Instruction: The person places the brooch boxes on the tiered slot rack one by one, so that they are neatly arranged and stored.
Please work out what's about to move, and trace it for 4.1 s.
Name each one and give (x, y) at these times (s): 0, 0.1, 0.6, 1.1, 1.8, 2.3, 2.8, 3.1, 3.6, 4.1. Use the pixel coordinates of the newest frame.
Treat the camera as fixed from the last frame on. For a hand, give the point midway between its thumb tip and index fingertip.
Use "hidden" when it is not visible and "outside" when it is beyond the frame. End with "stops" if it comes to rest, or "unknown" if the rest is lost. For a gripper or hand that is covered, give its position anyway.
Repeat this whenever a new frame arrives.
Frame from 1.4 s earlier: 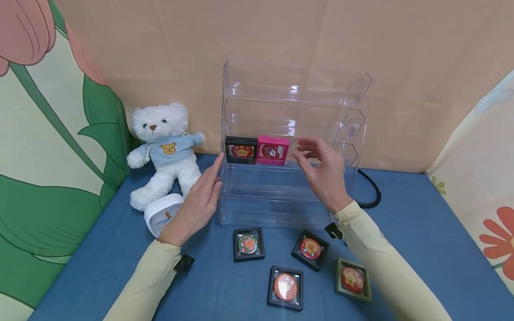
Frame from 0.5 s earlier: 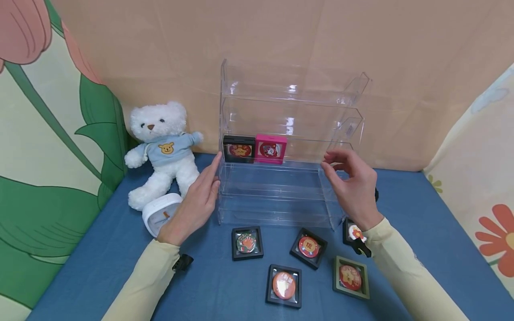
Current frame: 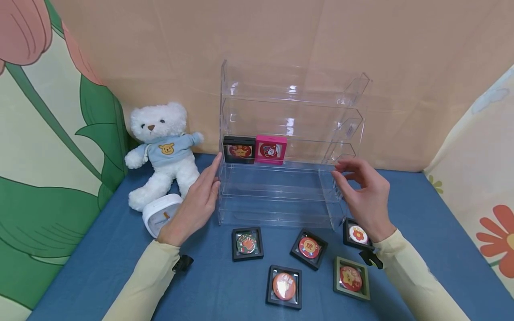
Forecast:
right hand: (333, 169) (336, 171) (347, 183) (355, 196) (357, 218) (360, 227) (363, 232) (362, 234) (363, 235) (367, 237)

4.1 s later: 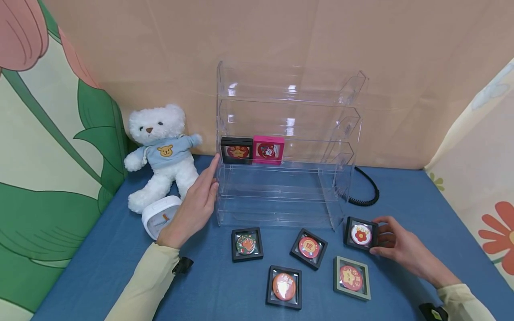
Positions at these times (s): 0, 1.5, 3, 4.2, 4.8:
black box with white and red flower brooch: (361, 234) (364, 232) (363, 210) (333, 190) (323, 179)
right hand: (367, 236) (374, 228) (377, 210) (348, 189) (339, 178)

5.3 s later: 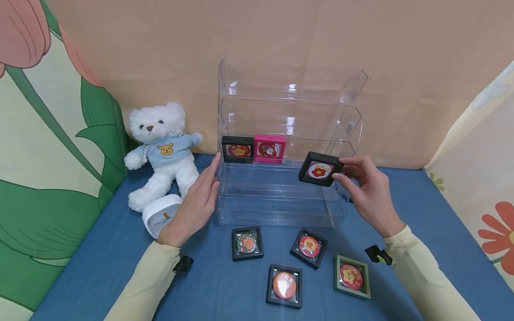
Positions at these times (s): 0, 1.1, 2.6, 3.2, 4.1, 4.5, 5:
black box with white and red flower brooch: (320, 169) (311, 153) (299, 152) stops
right hand: (334, 169) (324, 151) (310, 149) (308, 152) (321, 148) (328, 152) (333, 163)

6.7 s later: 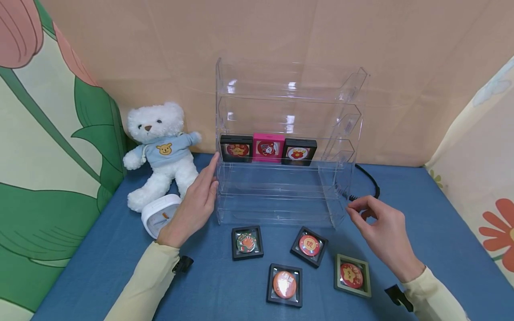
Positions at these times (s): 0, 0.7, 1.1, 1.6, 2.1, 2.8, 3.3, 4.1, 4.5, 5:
right hand: (344, 210) (350, 227) (355, 236) (354, 249) (349, 260) (352, 271) (353, 276) (356, 279) (358, 281) (359, 277)

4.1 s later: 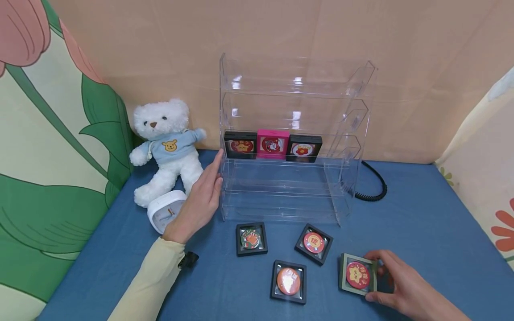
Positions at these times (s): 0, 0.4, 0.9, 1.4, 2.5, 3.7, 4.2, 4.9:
green box with red brooch: (358, 275) (358, 277) (360, 279) (361, 280) (362, 267) (360, 234) (362, 218) (360, 194)
right hand: (361, 277) (363, 279) (364, 275) (365, 273) (372, 264) (375, 236) (377, 222) (377, 195)

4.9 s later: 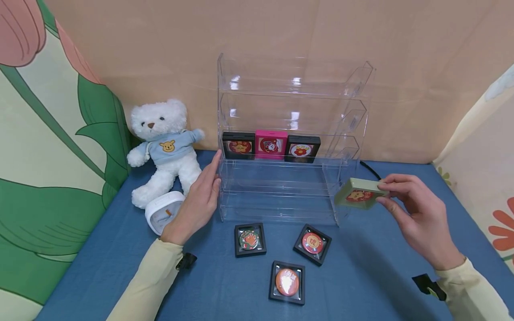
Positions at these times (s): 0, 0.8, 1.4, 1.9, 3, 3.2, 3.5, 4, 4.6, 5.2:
green box with red brooch: (359, 194) (356, 168) (353, 152) (350, 143) (344, 133) (343, 133) (342, 132) (340, 135) (338, 142) (333, 149)
right hand: (376, 196) (372, 169) (370, 151) (367, 141) (358, 129) (357, 130) (355, 128) (352, 131) (349, 135) (345, 142)

